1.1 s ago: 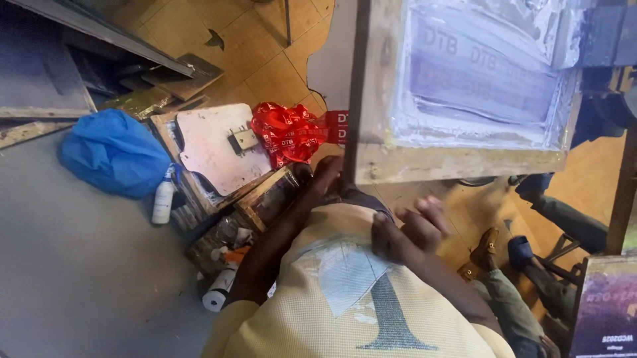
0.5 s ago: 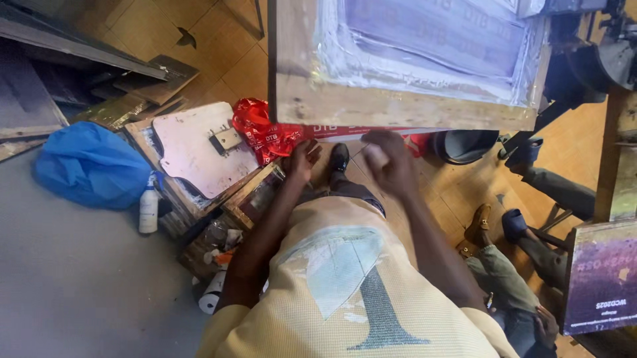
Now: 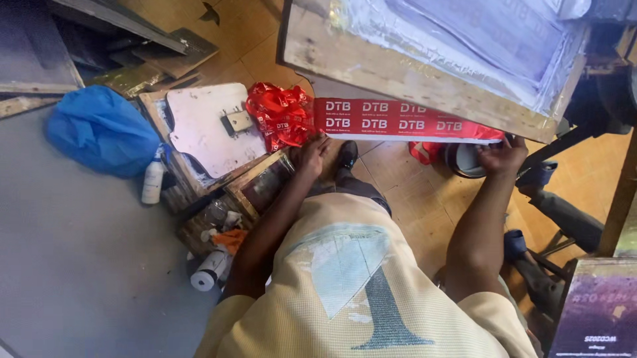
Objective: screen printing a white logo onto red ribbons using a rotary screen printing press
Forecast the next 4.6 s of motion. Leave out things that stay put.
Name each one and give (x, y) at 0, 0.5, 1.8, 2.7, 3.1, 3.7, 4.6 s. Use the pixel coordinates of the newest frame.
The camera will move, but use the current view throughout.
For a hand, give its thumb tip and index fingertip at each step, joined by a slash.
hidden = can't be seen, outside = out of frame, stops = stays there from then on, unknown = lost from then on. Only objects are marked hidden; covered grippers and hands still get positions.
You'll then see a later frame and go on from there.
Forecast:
red ribbon with white DTB logos: (410, 126) (414, 126) (366, 132) (347, 130) (349, 127) (353, 130) (356, 136)
left hand: (325, 134)/(323, 132) (323, 132)/(323, 133) (203, 131)/(209, 133) (181, 132)/(184, 133) (183, 126)/(188, 126) (191, 132)/(195, 134) (219, 133)/(214, 140)
right hand: (513, 132)/(502, 135) (519, 131)/(516, 131) (509, 146)/(522, 139) (501, 131)/(504, 144) (507, 131)/(508, 145) (508, 132)/(512, 147) (493, 133)/(515, 150)

